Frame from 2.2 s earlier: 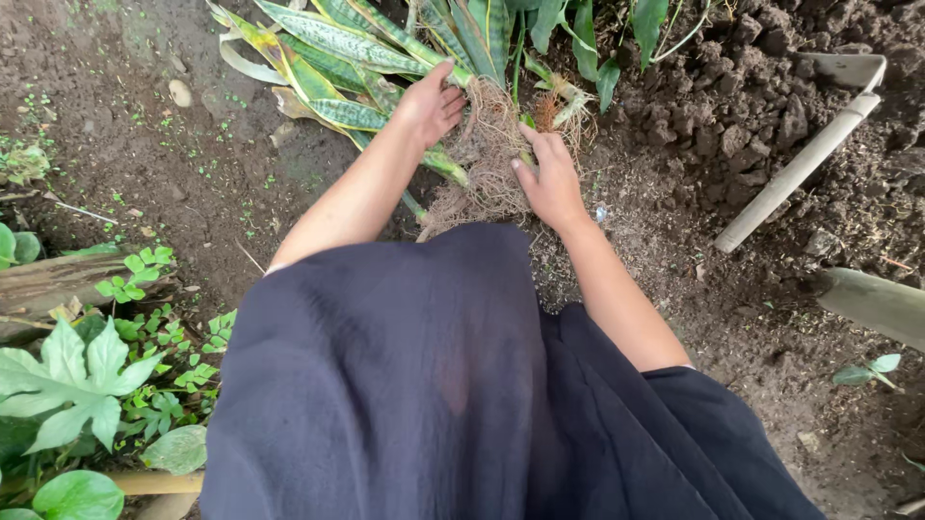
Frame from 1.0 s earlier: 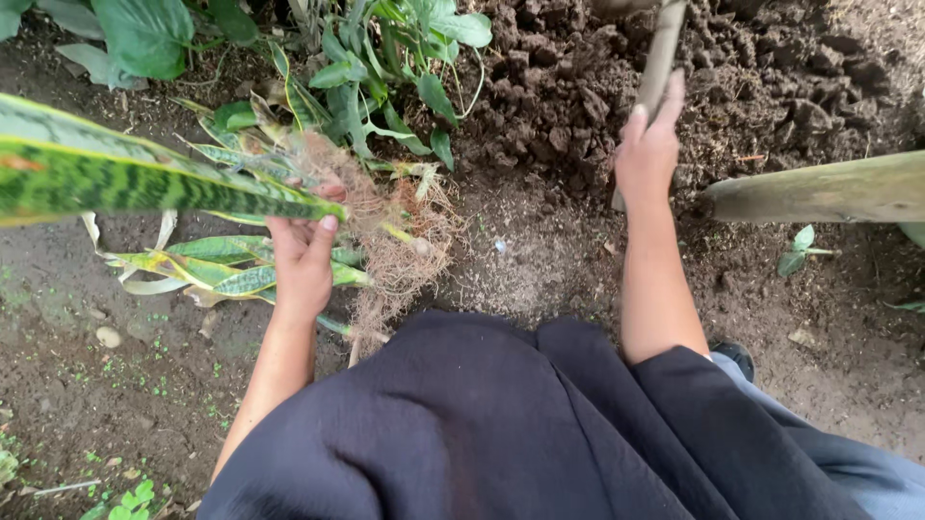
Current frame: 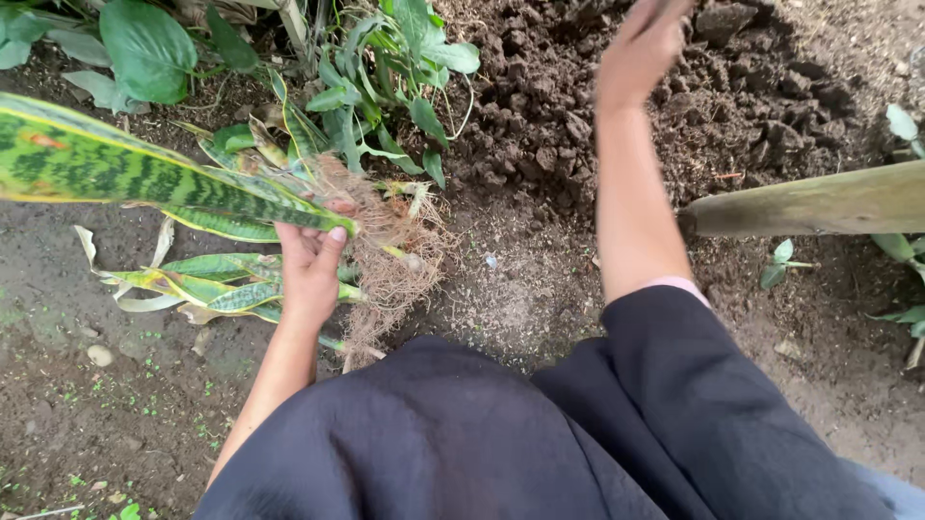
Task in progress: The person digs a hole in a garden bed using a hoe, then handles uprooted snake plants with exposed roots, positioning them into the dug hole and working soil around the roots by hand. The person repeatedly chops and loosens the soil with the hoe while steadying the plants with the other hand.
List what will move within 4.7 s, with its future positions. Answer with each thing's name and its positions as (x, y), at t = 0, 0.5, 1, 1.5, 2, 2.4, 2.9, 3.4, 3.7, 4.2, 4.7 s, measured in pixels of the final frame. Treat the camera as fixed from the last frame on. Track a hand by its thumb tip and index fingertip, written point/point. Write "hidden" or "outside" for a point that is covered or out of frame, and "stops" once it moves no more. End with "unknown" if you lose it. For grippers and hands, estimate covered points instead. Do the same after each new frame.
small hoe with a wooden handle: (655, 14) (676, 13) (658, 6) (607, 64) (571, 53) (657, 5) (677, 17) (632, 8) (569, 49) outside (673, 3)
snake plant with broad yellow-edged leaves and bare roots: (181, 182) (172, 186) (173, 170) (191, 163) (178, 154) (189, 155) (198, 145) (179, 172) (195, 145) (188, 147) (188, 165)
left hand: (341, 229)/(308, 195) (341, 239)/(313, 206) (349, 232)/(324, 199) (360, 229)/(336, 195) (362, 232)/(334, 194) (361, 227)/(341, 197) (368, 225)/(346, 192) (360, 230)/(337, 200) (374, 226)/(353, 189) (369, 225)/(347, 191) (361, 230)/(336, 196)
right hand: (645, 1)/outside (665, 23)/outside (654, 51)/outside (605, 92)/(619, 45) (566, 77)/(581, 37) outside (656, 25)/outside (635, 51)/outside (582, 58)/(577, 4) outside (656, 13)/outside

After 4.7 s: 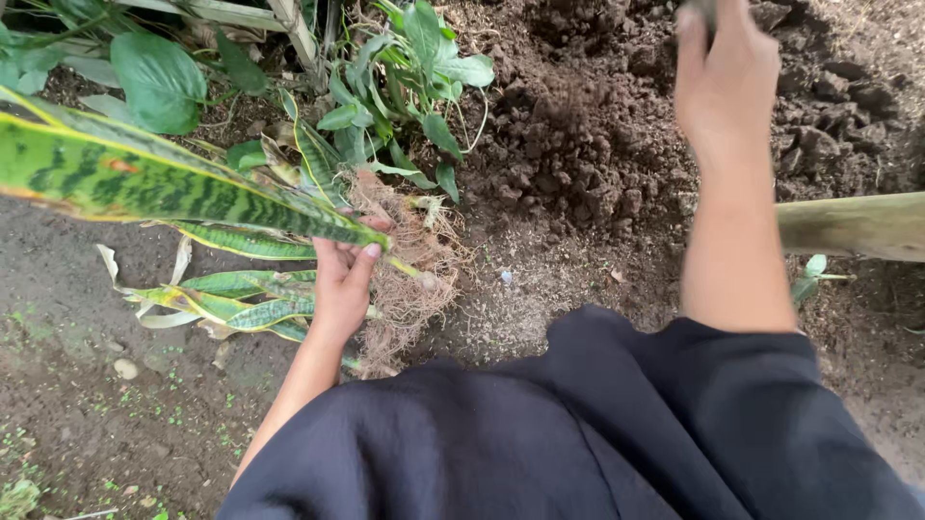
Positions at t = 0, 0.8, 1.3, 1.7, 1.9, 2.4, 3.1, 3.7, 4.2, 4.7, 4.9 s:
small hoe with a wooden handle: (702, 14) (629, 11) (624, 97) (585, 234) (490, 274) stops
snake plant with broad yellow-edged leaves and bare roots: (202, 191) (202, 172) (188, 164) (211, 89) (349, 90) (396, 82) (383, 53) (380, 14) (414, 11) (432, 23) (422, 21)
left hand: (375, 248)/(349, 215) (380, 238)/(355, 206) (393, 215)/(369, 183) (439, 152)/(406, 108) (486, 139)/(464, 92) (462, 107)/(446, 69) (449, 116)/(449, 77) (447, 104)/(445, 54) (462, 91)/(467, 51) (480, 95)/(473, 44) (475, 92)/(464, 39)
right hand: (683, 19)/outside (617, 29)/outside (628, 131)/(637, 78) (631, 242)/(625, 194) (614, 207)/(595, 147) (614, 88)/(612, 49) (588, 66)/(563, 30) (585, 65)/(567, 63) (594, 56)/(587, 54) (577, 66)/(556, 64) (594, 62)/(576, 55)

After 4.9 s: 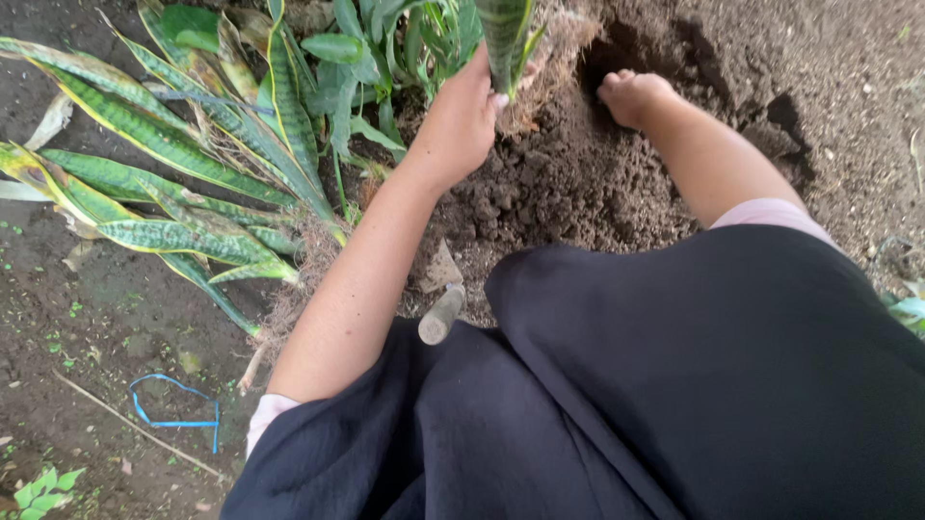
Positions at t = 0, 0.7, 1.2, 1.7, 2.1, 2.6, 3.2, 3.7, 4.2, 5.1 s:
small hoe with a wooden handle: (444, 302) (444, 302) (530, 244) (697, 159) (684, 201) (622, 214) (635, 224) (639, 216) (657, 223) (732, 177)
snake plant with broad yellow-edged leaves and bare roots: (506, 35) (531, 47) (544, 54) (524, 39) (471, 34) stops
right hand: (615, 101)/(602, 84) (488, 248)/(490, 308) (525, 251)/(523, 251) (668, 154)/(686, 148) (664, 191)/(668, 190) (606, 220)/(606, 218) (619, 233)/(624, 229) (615, 230)/(625, 218) (636, 228)/(634, 226) (690, 195)/(761, 133)

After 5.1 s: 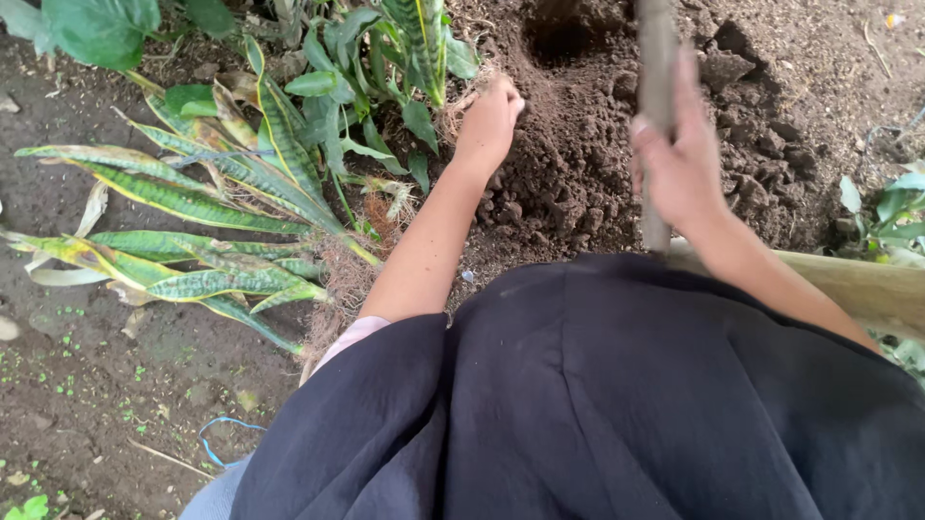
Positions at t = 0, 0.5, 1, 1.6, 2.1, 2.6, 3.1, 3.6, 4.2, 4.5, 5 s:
small hoe with a wooden handle: (656, 79) (605, 42) (572, 49) (592, 1) outside (601, 9) (584, 39) (585, 34) (596, 2) (571, 46) (571, 42)
left hand: (522, 101)/(513, 107) (532, 176)/(533, 118) (520, 206)/(490, 129) (521, 204)/(490, 127) (518, 204)/(488, 126) stops
right hand: (648, 125)/(693, 52) (607, 74)/(620, 32) (592, 77)/(579, 39) (619, 45)/outside (613, 32)/outside (619, 49)/outside (600, 74)/(593, 29) (601, 73)/(592, 30) (616, 60)/(621, 3) (596, 68)/(575, 23) (594, 73)/(576, 31)

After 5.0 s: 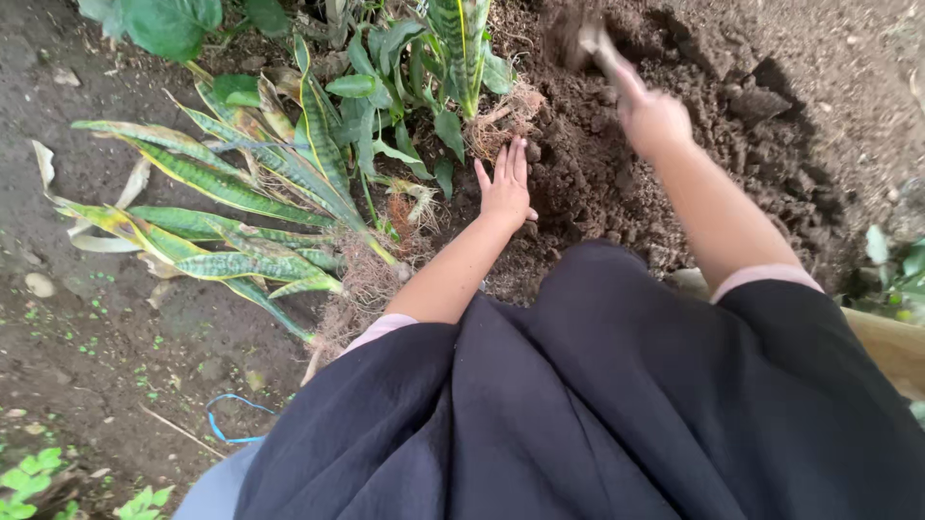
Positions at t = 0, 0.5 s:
small hoe with a wooden handle: (611, 66) (647, 118)
left hand: (535, 220)/(516, 141) (544, 190)/(515, 134)
right hand: (631, 99)/(617, 56) (658, 172)/(665, 121)

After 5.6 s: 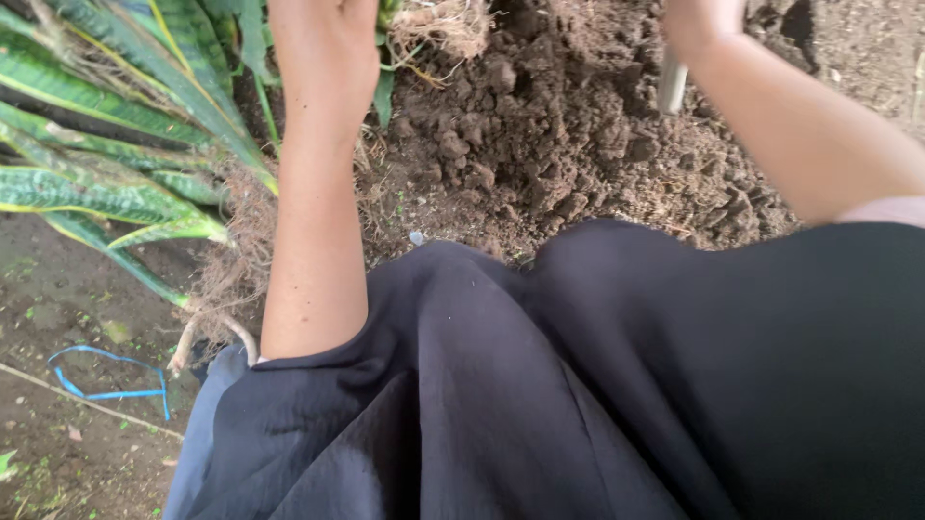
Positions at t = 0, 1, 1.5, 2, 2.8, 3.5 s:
small hoe with a wooden handle: (676, 61) outside outside outside outside outside
snake plant with broad yellow-edged leaves and bare roots: (397, 14) outside outside outside outside outside
left hand: outside (367, 11)/outside (380, 1)/outside outside outside outside
right hand: (641, 4)/outside outside unknown

